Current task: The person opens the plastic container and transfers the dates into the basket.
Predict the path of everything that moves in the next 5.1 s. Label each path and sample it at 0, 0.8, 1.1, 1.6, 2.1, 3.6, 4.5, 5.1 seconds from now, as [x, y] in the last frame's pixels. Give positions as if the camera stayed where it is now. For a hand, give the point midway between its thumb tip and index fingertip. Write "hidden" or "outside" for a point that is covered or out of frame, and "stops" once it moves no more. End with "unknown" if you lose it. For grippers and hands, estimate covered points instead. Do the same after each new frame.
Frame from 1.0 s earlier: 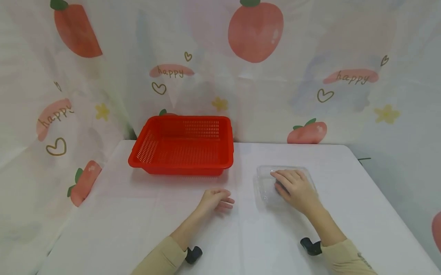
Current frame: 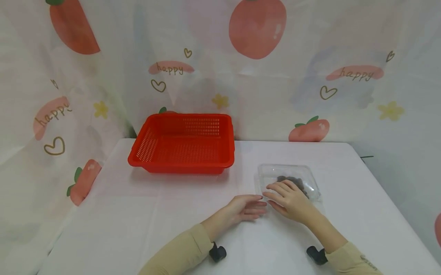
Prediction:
right hand: [273, 197] [274, 198] [275, 198] [275, 199] [276, 199] [276, 198] [275, 196] [275, 182]

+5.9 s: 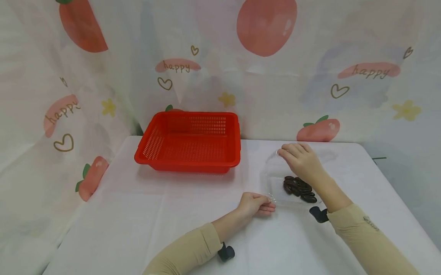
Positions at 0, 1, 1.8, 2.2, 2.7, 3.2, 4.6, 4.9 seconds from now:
right hand: [288, 153] [281, 130] [274, 143] [276, 142] [287, 137] [315, 149] [333, 186] [332, 186]

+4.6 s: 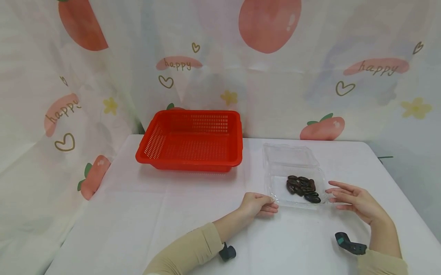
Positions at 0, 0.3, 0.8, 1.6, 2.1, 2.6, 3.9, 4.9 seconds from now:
dark brown date: [291, 189] [291, 189] [291, 189] [291, 189] [291, 189] [292, 190] hidden [268, 152]
left hand: [283, 201] [282, 200] [277, 187] [297, 181] [300, 185] [301, 187] [304, 184] [272, 151]

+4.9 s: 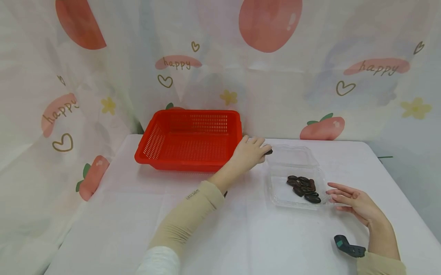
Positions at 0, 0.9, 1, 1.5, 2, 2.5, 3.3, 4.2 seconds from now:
dark brown date: [268, 152] [217, 138] [215, 139] [210, 142] [210, 145] [208, 149] [205, 155] [205, 155]
left hand: [272, 151] [225, 139] [223, 139] [218, 142] [218, 142] [223, 138] [261, 139] [295, 174]

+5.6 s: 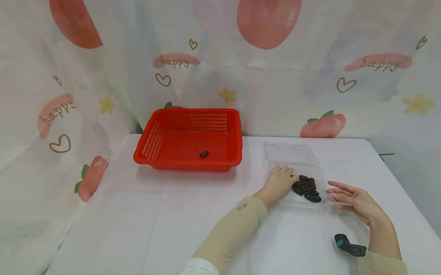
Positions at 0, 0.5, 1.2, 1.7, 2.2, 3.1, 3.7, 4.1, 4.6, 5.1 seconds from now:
dark brown date: [294, 181] [293, 181] [295, 178] [296, 168] [284, 151] [243, 134] [223, 134] [220, 138] [216, 148] [216, 148]
left hand: [302, 180] [301, 181] [302, 179] [299, 166] [286, 150] [246, 133] [227, 134] stops

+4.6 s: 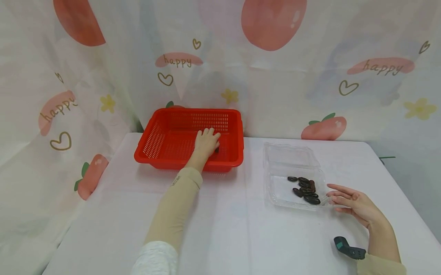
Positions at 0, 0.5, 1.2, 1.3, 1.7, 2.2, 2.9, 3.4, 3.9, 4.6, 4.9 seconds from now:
left hand: [227, 139] [229, 137] [257, 134] [262, 137] [282, 153] [300, 176] [305, 186] [304, 189] [305, 192] [306, 189] [307, 183]

